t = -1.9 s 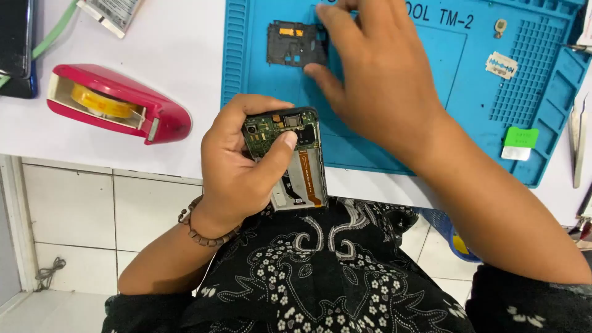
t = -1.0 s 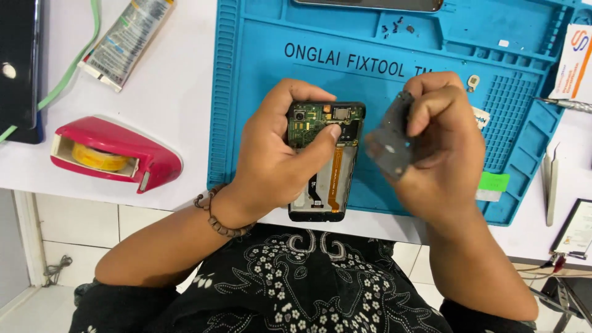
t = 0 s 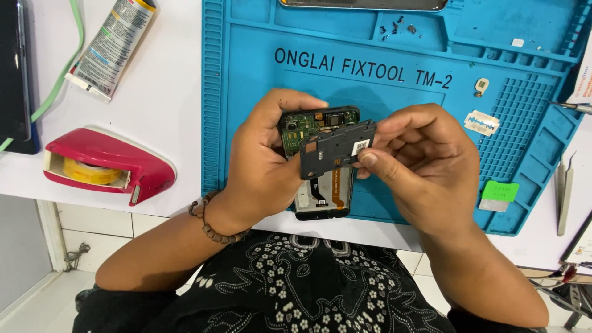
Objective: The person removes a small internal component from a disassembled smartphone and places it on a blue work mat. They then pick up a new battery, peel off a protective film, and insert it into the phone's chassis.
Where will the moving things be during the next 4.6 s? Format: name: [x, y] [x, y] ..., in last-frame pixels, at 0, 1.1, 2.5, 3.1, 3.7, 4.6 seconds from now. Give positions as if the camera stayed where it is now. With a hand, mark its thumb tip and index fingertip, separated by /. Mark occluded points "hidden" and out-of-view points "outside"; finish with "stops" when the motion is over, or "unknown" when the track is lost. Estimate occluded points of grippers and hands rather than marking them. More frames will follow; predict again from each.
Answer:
opened smartphone chassis: [320, 164] [325, 160] [344, 156] [342, 161] [344, 162] [347, 161]
black motherboard cover plate: [337, 149] [353, 166] [361, 131] [361, 120] [358, 127] [351, 137]
left hand: [327, 144]/[320, 109] [308, 136]/[328, 97] [327, 139]/[343, 94] [324, 134]/[340, 89] [327, 134]/[342, 91] [327, 139]/[345, 94]
right hand: [364, 154]/[383, 132] [375, 155]/[355, 123] [395, 128]/[401, 118] [403, 122]/[401, 113] [398, 125]/[396, 116] [387, 133]/[391, 125]

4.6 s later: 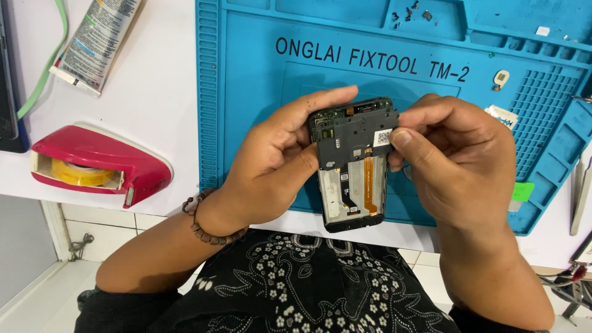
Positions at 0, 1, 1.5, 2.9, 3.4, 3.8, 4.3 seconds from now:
black motherboard cover plate: [357, 137] [357, 139] [358, 138] [359, 142] [358, 145] [475, 93] [376, 121]
left hand: [331, 141]/[351, 92] [330, 142]/[350, 91] [329, 142]/[349, 89] [330, 143]/[350, 89] [331, 144]/[350, 90] [328, 141]/[346, 85] [321, 131]/[340, 85]
right hand: [396, 133]/[400, 125] [400, 133]/[401, 123] [401, 132]/[402, 121] [401, 134]/[404, 127] [398, 135]/[402, 131] [522, 103]/[507, 99] [414, 127]/[434, 84]

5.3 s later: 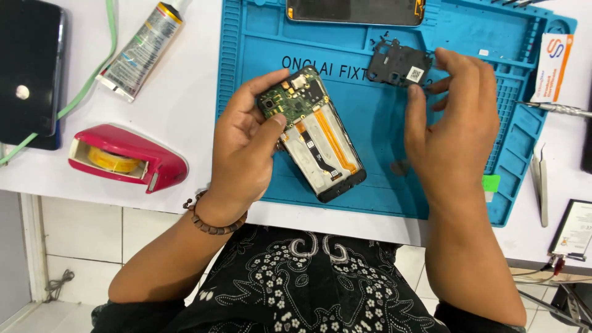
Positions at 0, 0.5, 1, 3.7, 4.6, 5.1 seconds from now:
opened smartphone chassis: [312, 134] [292, 138] [303, 133] [312, 136] stops
black motherboard cover plate: [401, 64] [391, 73] stops
left hand: [282, 115]/[284, 74] [261, 137]/[251, 103] [263, 138]/[251, 111] unknown
right hand: [417, 87]/[439, 55] [302, 176]/[305, 133] [314, 164]/[315, 128] unknown

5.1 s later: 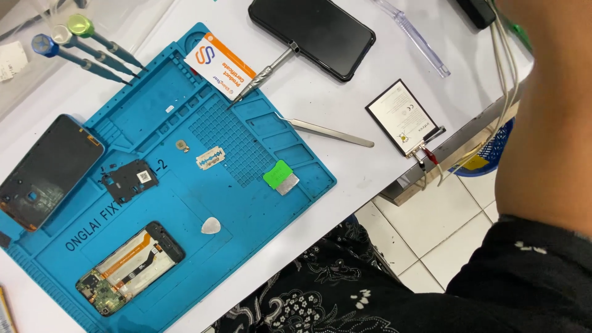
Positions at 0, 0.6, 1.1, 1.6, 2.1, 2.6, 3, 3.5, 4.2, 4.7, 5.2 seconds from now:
red alligator clip with lead: [432, 157] [419, 142] [413, 145] [414, 143] [416, 141] [440, 156] [442, 162] [425, 139] stops

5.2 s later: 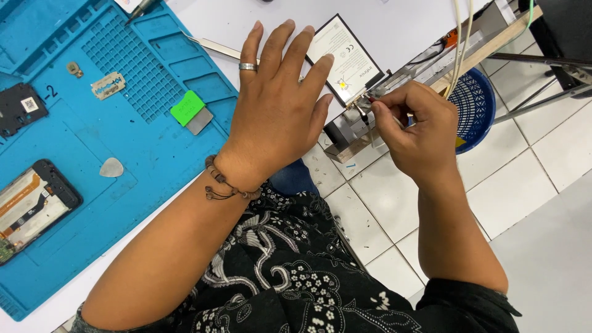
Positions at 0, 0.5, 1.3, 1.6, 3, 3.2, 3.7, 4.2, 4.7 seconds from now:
right hand: [378, 103]/[381, 111] [378, 102]/[381, 110] [377, 107]/[378, 112] [377, 104]/[376, 110] [373, 108]/[369, 117] [372, 109]/[368, 117] [370, 109]/[368, 116] [372, 104]/[370, 114] [375, 107]/[376, 115]

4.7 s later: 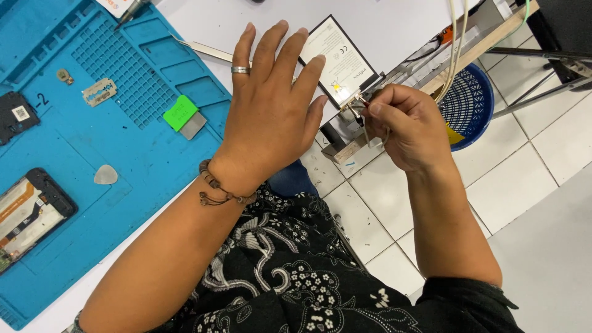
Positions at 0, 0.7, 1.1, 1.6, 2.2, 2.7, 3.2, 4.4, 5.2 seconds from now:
black alligator clip with lead: [359, 119] [357, 117] [360, 114] [355, 118] [352, 115] [353, 119] [360, 156] [317, 188] [317, 186]
left hand: [322, 93]/[319, 62] [326, 95]/[321, 64] [303, 84]/[306, 74] [311, 91]/[310, 66] [323, 94]/[314, 65] [321, 95]/[313, 68] [329, 152]/[337, 126] [315, 192]/[310, 187] [314, 192]/[307, 189]
right hand: [370, 106]/[371, 114] [363, 117]/[358, 117] [367, 114]/[361, 118] [362, 113]/[356, 115] [355, 116]/[357, 121] [359, 122]/[361, 126] [353, 157]/[364, 150] [315, 194]/[323, 179] [315, 190]/[322, 178]

